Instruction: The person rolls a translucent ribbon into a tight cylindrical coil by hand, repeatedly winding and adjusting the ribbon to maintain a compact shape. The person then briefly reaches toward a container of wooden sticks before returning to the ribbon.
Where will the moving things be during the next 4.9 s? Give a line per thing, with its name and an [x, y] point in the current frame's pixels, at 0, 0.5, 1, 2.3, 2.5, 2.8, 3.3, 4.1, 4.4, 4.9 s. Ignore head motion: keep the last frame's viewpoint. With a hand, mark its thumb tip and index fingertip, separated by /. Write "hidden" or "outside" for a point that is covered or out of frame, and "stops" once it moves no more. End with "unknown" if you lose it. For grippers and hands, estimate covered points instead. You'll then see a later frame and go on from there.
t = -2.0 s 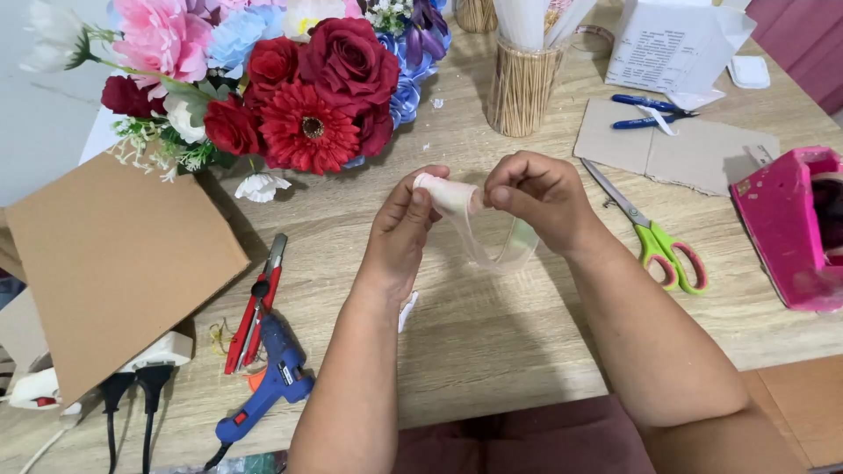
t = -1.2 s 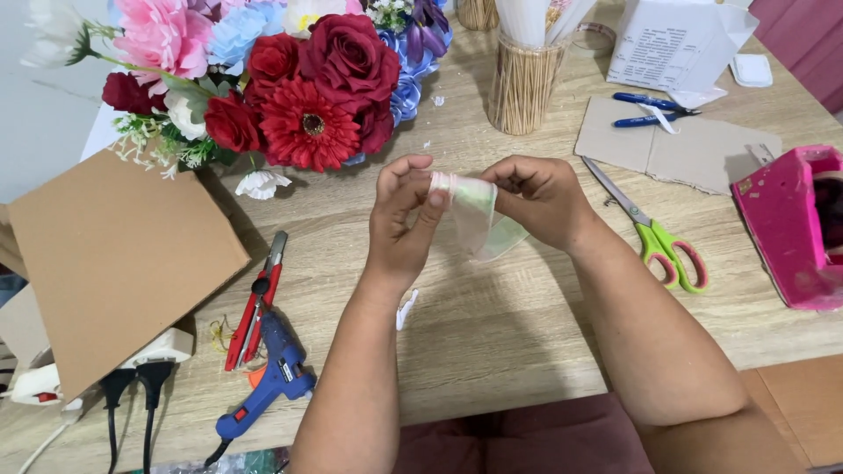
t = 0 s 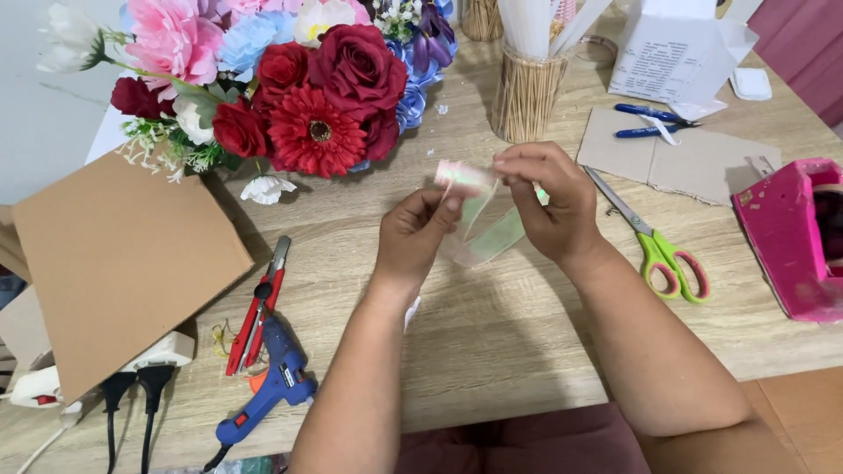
translucent iridescent ribbon: [472, 195] [469, 228] [415, 154] [462, 189] [495, 237] [437, 177] [492, 220] [462, 210] [474, 217] [475, 223]
left hand: [459, 196]/[460, 197] [453, 206]/[463, 203] [278, 191]/[275, 183] [417, 212]/[409, 157] [485, 222]/[482, 195] [374, 208]/[373, 204] [484, 223]/[478, 184] [458, 207]/[457, 200] [467, 204]/[473, 217] [466, 198]/[466, 189]
right hand: [510, 168]/[496, 165] [466, 242]/[458, 162] [596, 134]/[615, 84] [543, 151]/[549, 139] [481, 210]/[475, 196] [551, 146]/[557, 130] [497, 198]/[470, 191] [476, 212]/[501, 119] [480, 189]/[508, 123] [469, 202]/[494, 128]

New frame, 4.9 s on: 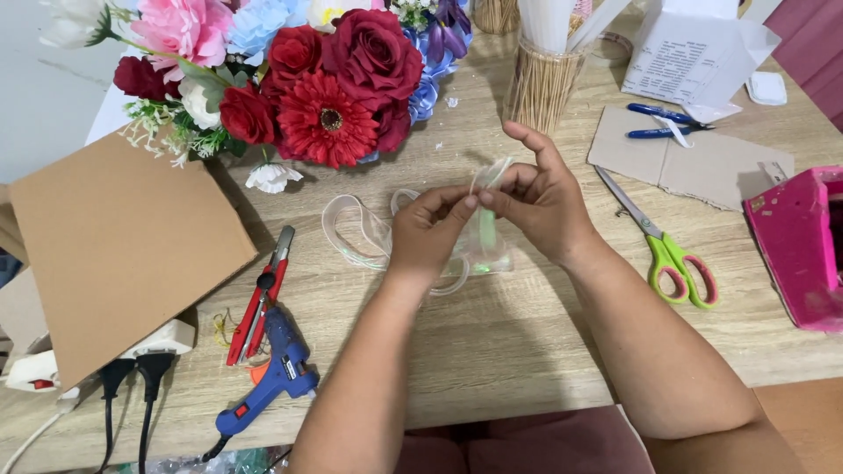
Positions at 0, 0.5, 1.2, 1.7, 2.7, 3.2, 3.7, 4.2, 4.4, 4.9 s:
translucent iridescent ribbon: [485, 221] [482, 210] [475, 214] [482, 217] [486, 205] [487, 212] [485, 209] stops
right hand: [480, 199]/[509, 125] [490, 195]/[512, 127] [477, 205]/[478, 167] [483, 201]/[481, 186] [484, 212]/[485, 192] [488, 206]/[487, 189] [497, 194]/[494, 187] [498, 190]/[493, 198] [504, 193]/[491, 198] [494, 193]/[493, 180]

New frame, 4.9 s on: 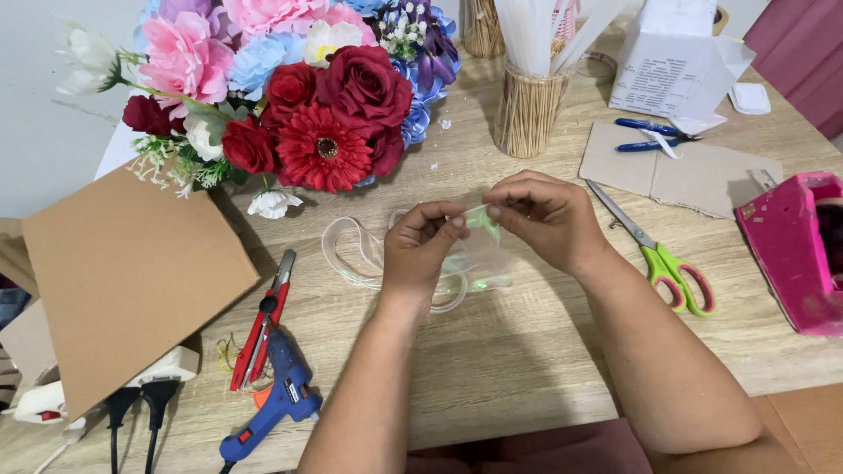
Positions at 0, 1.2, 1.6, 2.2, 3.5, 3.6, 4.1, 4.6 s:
left hand: [463, 218]/[460, 209] [465, 220]/[458, 205] [468, 223]/[464, 211] [468, 220]/[462, 204] [467, 219]/[457, 201] [468, 218]/[452, 191] [476, 224]/[462, 198] [466, 223]/[456, 200]

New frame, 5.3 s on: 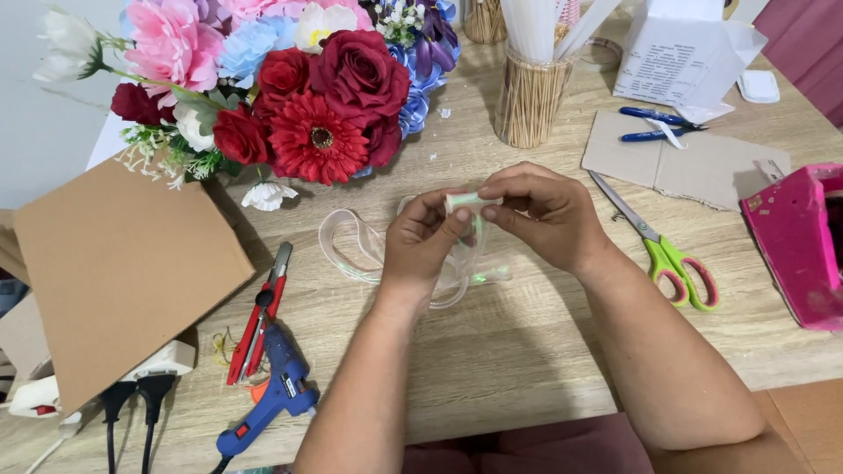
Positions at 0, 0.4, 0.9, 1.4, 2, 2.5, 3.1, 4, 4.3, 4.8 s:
left hand: [467, 210]/[461, 190] [466, 206]/[460, 190] [463, 206]/[450, 185] [460, 210]/[446, 190] [476, 214]/[461, 184] [462, 210]/[449, 189] [475, 214]/[456, 185] [468, 209]/[467, 211] [472, 210]/[467, 210] [476, 216]/[469, 218]
right hand: [476, 212]/[479, 191] [475, 221]/[476, 186] [476, 229]/[484, 157] [487, 218]/[483, 172] [474, 209]/[475, 190] [478, 227]/[482, 166] [480, 214]/[478, 189] [469, 229]/[479, 160] [484, 224]/[484, 180] [477, 223]/[475, 190]

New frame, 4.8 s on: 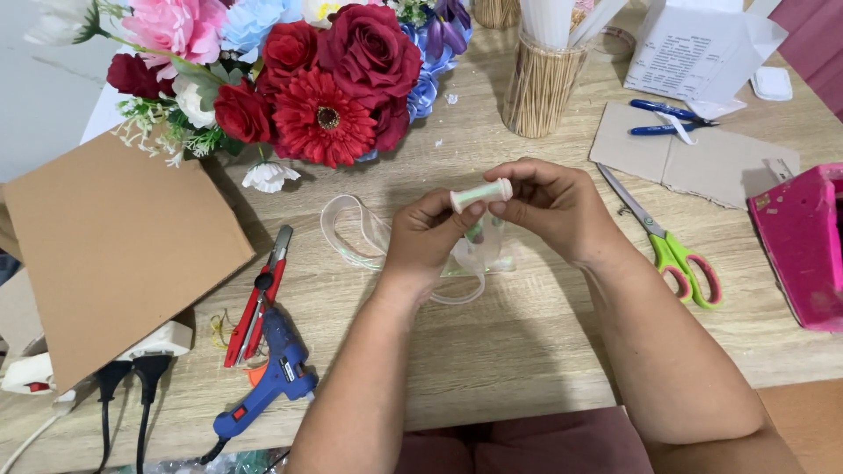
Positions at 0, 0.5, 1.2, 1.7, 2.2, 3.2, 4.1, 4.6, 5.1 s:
translucent iridescent ribbon: [481, 195] [478, 203] [476, 200] [472, 195] [474, 186] [467, 183] [477, 189] [463, 188] [458, 185]
left hand: [485, 205]/[478, 206] [479, 203]/[472, 211] [492, 213]/[481, 206] [471, 196]/[471, 194] [478, 196]/[472, 185] [474, 194]/[475, 200] [495, 210]/[487, 205] [471, 186]/[476, 190] [458, 191]/[463, 187]
right hand: [486, 212]/[485, 178] [501, 211]/[495, 196] [491, 209]/[496, 190] [496, 215]/[494, 161] [488, 202]/[491, 178] [493, 193]/[482, 200] [488, 197]/[496, 173] [480, 203]/[485, 181] [474, 218]/[482, 212]

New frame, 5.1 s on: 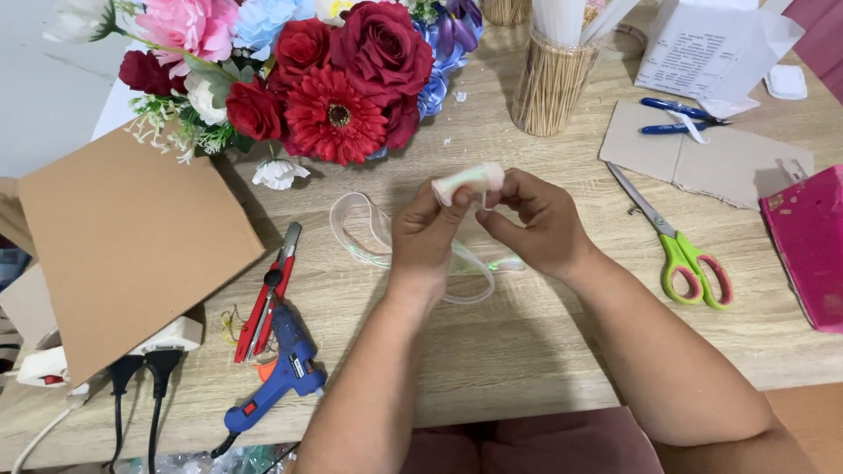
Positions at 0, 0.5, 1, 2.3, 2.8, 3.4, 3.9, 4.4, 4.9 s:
translucent iridescent ribbon: [468, 183] [364, 184] [339, 196] [490, 205] [519, 209] [497, 226] [485, 191] stops
left hand: [467, 189]/[473, 184] [339, 169]/[344, 160] [289, 166]/[297, 163] [490, 195]/[491, 216] [513, 227]/[510, 232] [518, 212]/[503, 234] [492, 191]/[488, 200] [505, 207]/[498, 207] [486, 186]/[487, 195]
right hand: [483, 216]/[491, 209] [467, 260]/[448, 236] [500, 287]/[480, 262] [530, 250]/[505, 151] [529, 245]/[516, 158] [502, 258]/[491, 183] [506, 205]/[500, 166] [502, 192]/[508, 173] [507, 202]/[513, 144]

